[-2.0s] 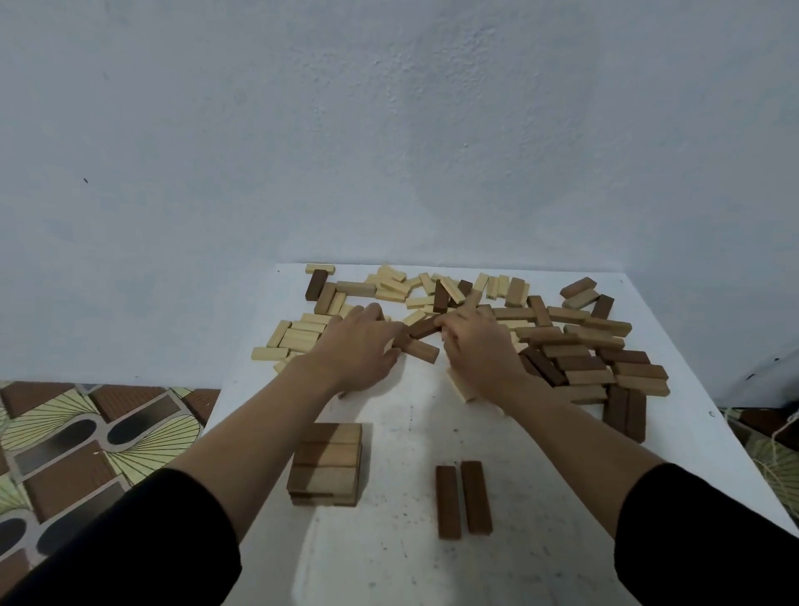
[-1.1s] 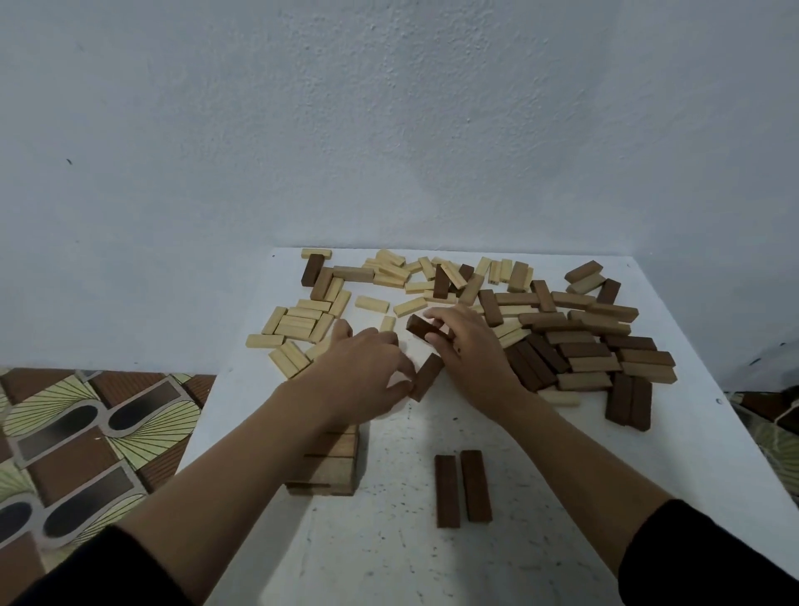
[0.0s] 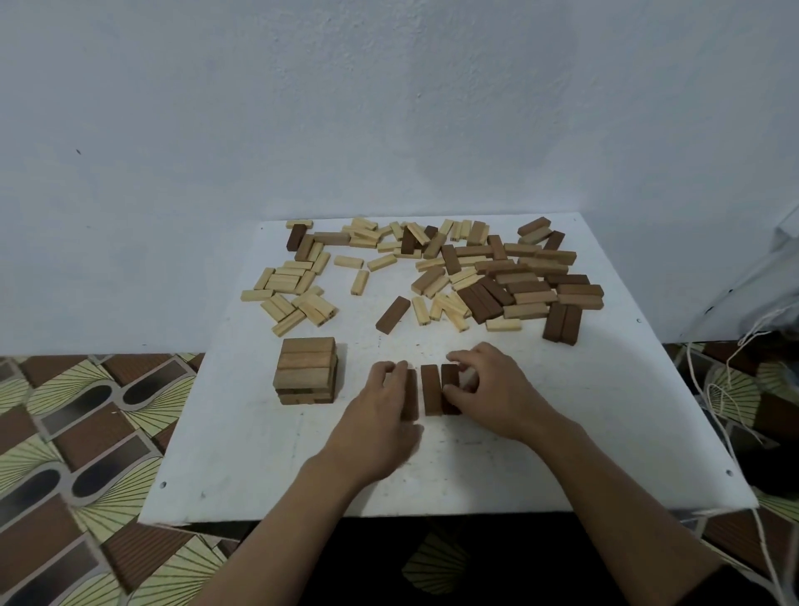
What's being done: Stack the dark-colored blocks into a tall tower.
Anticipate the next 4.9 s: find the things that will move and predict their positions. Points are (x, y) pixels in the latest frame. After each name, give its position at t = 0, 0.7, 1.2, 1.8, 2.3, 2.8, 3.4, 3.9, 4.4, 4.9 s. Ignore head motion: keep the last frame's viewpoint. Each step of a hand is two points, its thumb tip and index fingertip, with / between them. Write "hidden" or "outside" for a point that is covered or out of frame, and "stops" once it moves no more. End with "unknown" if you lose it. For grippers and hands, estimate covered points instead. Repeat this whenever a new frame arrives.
dark brown wooden block: (409, 394) (416, 393) (416, 391) (395, 379) (287, 337) (283, 352) stops
dark brown wooden block: (431, 389) (433, 394) (432, 394) (415, 381) (304, 339) (300, 352) stops
dark brown wooden block: (451, 387) (450, 393) (450, 391) (434, 380) (327, 339) (321, 350) (321, 355) stops
left hand: (422, 421)/(414, 367) (430, 424)/(429, 371) (438, 425)/(425, 374) (418, 414)/(413, 355) (304, 374)/(311, 314) (296, 379)/(298, 324) (297, 383)/(299, 328) (296, 386)/(300, 328) (288, 352)/(293, 318) (249, 343)/(268, 327)
right hand: (441, 383)/(445, 346) (445, 423)/(444, 389) (438, 424)/(435, 386) (416, 419)/(414, 363) (300, 369)/(314, 321) (294, 376)/(308, 333) (298, 383)/(312, 344) (297, 385)/(313, 343) (309, 330)/(323, 313) (331, 341)/(336, 325)

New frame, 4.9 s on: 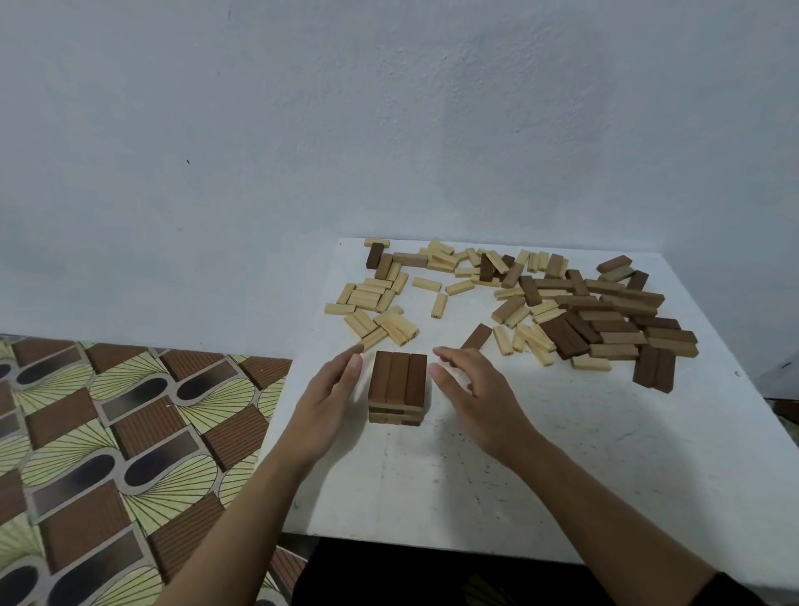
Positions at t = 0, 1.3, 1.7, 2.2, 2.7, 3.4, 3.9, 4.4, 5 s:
reddish-brown wooden block: (476, 339) (476, 339) (476, 339) (476, 339) (476, 339) (476, 339) (471, 346) (492, 352) (513, 414)
medium brown wooden block: (383, 266) (387, 259) (388, 257) (450, 265) (523, 400) (497, 427) (491, 434) (485, 440) (484, 435)
grayish tan wooden block: (409, 260) (406, 256) (416, 256) (476, 290) (540, 397) (510, 424) (514, 429) (501, 427) (501, 424)
left hand: (355, 357)/(364, 342) (389, 259)/(372, 277) (385, 247)/(371, 271) (434, 271)/(431, 282) (516, 412)/(504, 417) (514, 451)/(493, 425) (513, 447)/(514, 409) (508, 453)/(503, 424) (510, 452)/(497, 415)
right hand: (432, 363)/(430, 347) (418, 264)/(410, 251) (422, 260)/(422, 263) (475, 299)/(476, 269) (537, 401)/(543, 374) (513, 406)/(506, 381) (484, 350)/(471, 334) (497, 370)/(495, 371) (527, 444)/(521, 429)

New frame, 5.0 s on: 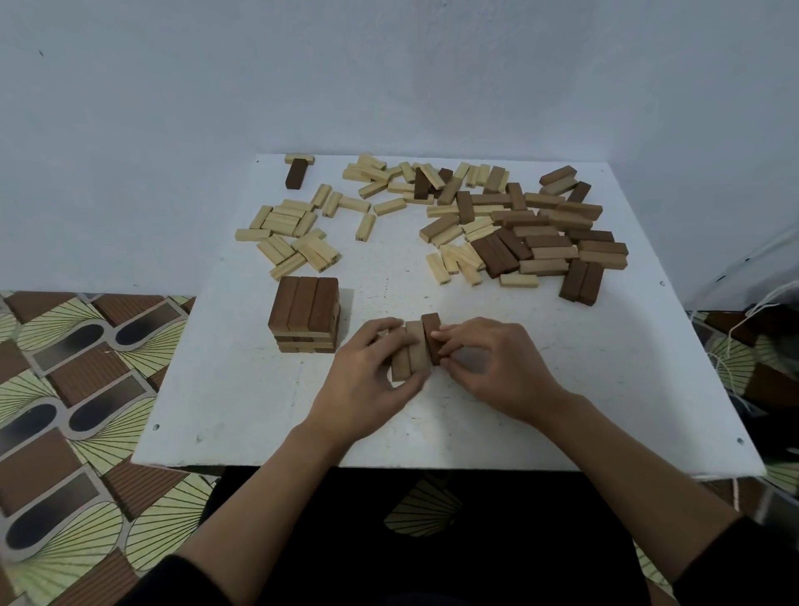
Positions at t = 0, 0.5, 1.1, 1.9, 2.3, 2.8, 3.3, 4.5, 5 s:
medium brown wooden block: (399, 360) (411, 355) (405, 353) (407, 354) (407, 354) (407, 354) (410, 357) (423, 381) (423, 380)
grayish tan wooden block: (417, 347) (426, 348) (422, 350) (424, 352) (425, 353) (425, 353) (427, 349) (424, 363) (423, 361)
left hand: (425, 375)/(415, 339) (432, 380)/(417, 323) (425, 381)/(413, 319) (426, 383)/(416, 318) (422, 368)/(411, 310) (390, 369)/(402, 317) (383, 365)/(406, 320) (399, 386)/(386, 333) (404, 392)/(382, 352)
right hand: (445, 366)/(438, 352) (432, 376)/(427, 314) (426, 382)/(416, 330) (427, 390)/(426, 301) (461, 350)/(464, 330) (449, 344)/(449, 324) (427, 358)/(439, 329) (434, 396)/(419, 313) (454, 380)/(461, 328)

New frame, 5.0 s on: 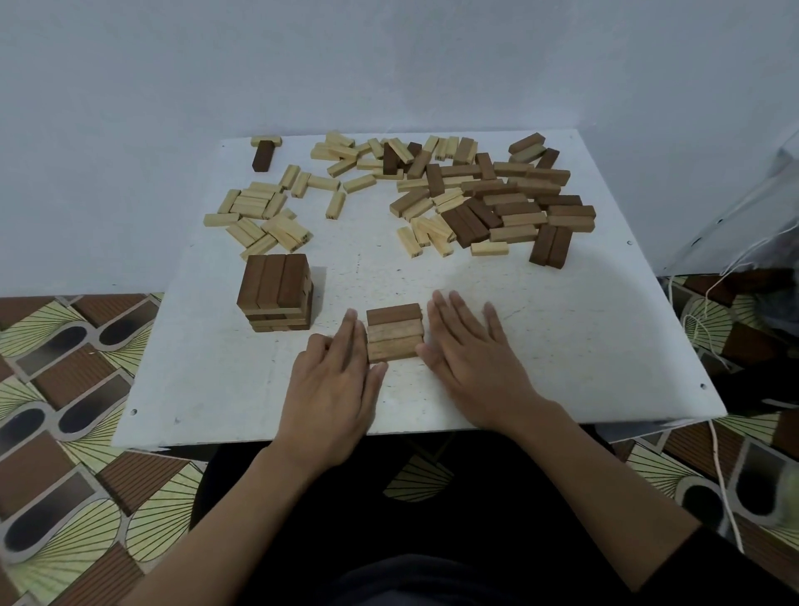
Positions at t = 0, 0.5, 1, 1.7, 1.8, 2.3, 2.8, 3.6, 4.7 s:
reddish-brown wooden block: (393, 314) (393, 314) (393, 314) (396, 314) (397, 314) (397, 317) (331, 275) (271, 254) (268, 254)
medium brown wooden block: (396, 349) (396, 348) (397, 348) (397, 348) (398, 348) (399, 351) (332, 318) (270, 286) (267, 287)
grayish tan wooden block: (395, 330) (395, 330) (396, 330) (396, 329) (397, 330) (398, 333) (332, 296) (271, 270) (269, 269)
left hand: (378, 361)/(356, 325) (376, 357)/(357, 324) (378, 358)/(360, 322) (390, 361)/(382, 283) (391, 361)/(385, 287) (393, 364)/(388, 292) (318, 332)/(326, 269) (249, 296)/(268, 241) (246, 298)/(267, 241)
right hand: (424, 345)/(431, 296) (425, 349)/(423, 304) (425, 348)/(425, 301) (403, 365)/(404, 290) (404, 362)/(405, 297) (405, 363)/(407, 315) (345, 333)/(349, 271) (274, 298)/(291, 245) (274, 300)/(290, 243)

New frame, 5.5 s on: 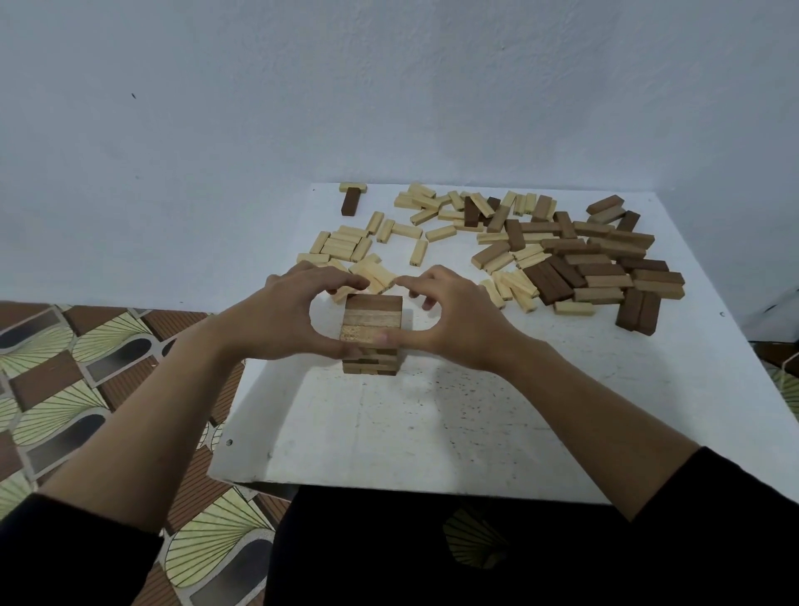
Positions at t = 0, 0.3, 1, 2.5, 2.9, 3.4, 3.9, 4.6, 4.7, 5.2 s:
dark chocolate wooden block: (351, 201) (351, 201) (350, 197) (477, 271) (487, 365) (488, 364) (486, 370) stops
dark chocolate wooden block: (471, 212) (471, 212) (471, 212) (527, 299) (528, 356) (513, 363) stops
light brown wooden block: (489, 254) (489, 254) (489, 254) (489, 254) (489, 254) (489, 254) hidden hidden hidden (484, 278)
left hand: (361, 351)/(369, 284) (360, 274)/(361, 261) (349, 206)/(349, 198) (486, 287)/(497, 250) (497, 390)/(498, 356) (522, 386)/(514, 343) (515, 388)/(506, 346) stops
right hand: (375, 334)/(394, 280) (424, 279)/(433, 295) (437, 235)/(440, 240) (528, 295)/(522, 270) (518, 363)/(524, 338) (529, 297)/(524, 293) (484, 262)/(482, 268) (476, 267)/(481, 259) (477, 270)/(480, 261) (469, 287)/(474, 257)

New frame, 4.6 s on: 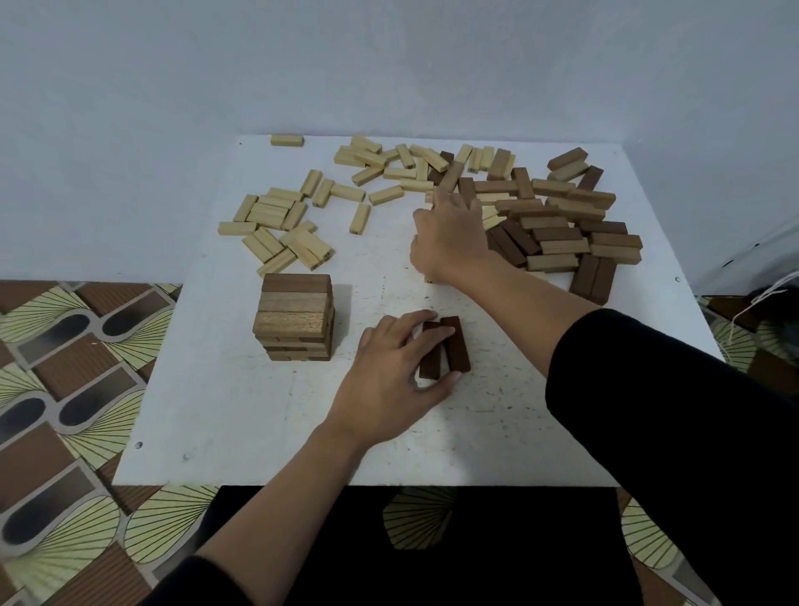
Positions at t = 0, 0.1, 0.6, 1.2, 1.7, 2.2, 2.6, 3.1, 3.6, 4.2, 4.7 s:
light brown wooden block: hidden hidden (426, 251) (483, 345) (475, 348) (467, 354) stops
left hand: (457, 371)/(447, 327) (457, 370)/(448, 327) (455, 372)/(446, 328) (450, 383)/(445, 325) (436, 383)/(434, 313) (443, 383)/(438, 316) (440, 389)/(434, 314) (442, 388)/(436, 330) (452, 388)/(441, 329) (451, 392)/(447, 328) (449, 393)/(436, 318)
right hand: (423, 237)/(429, 227) (423, 240)/(428, 229) (407, 263)/(414, 227) (471, 367)/(461, 310) (464, 380)/(461, 301) (450, 384)/(444, 329) (457, 397)/(456, 311) (459, 388)/(455, 336) (454, 392)/(449, 334) (453, 391)/(450, 337) (451, 391)/(450, 341)

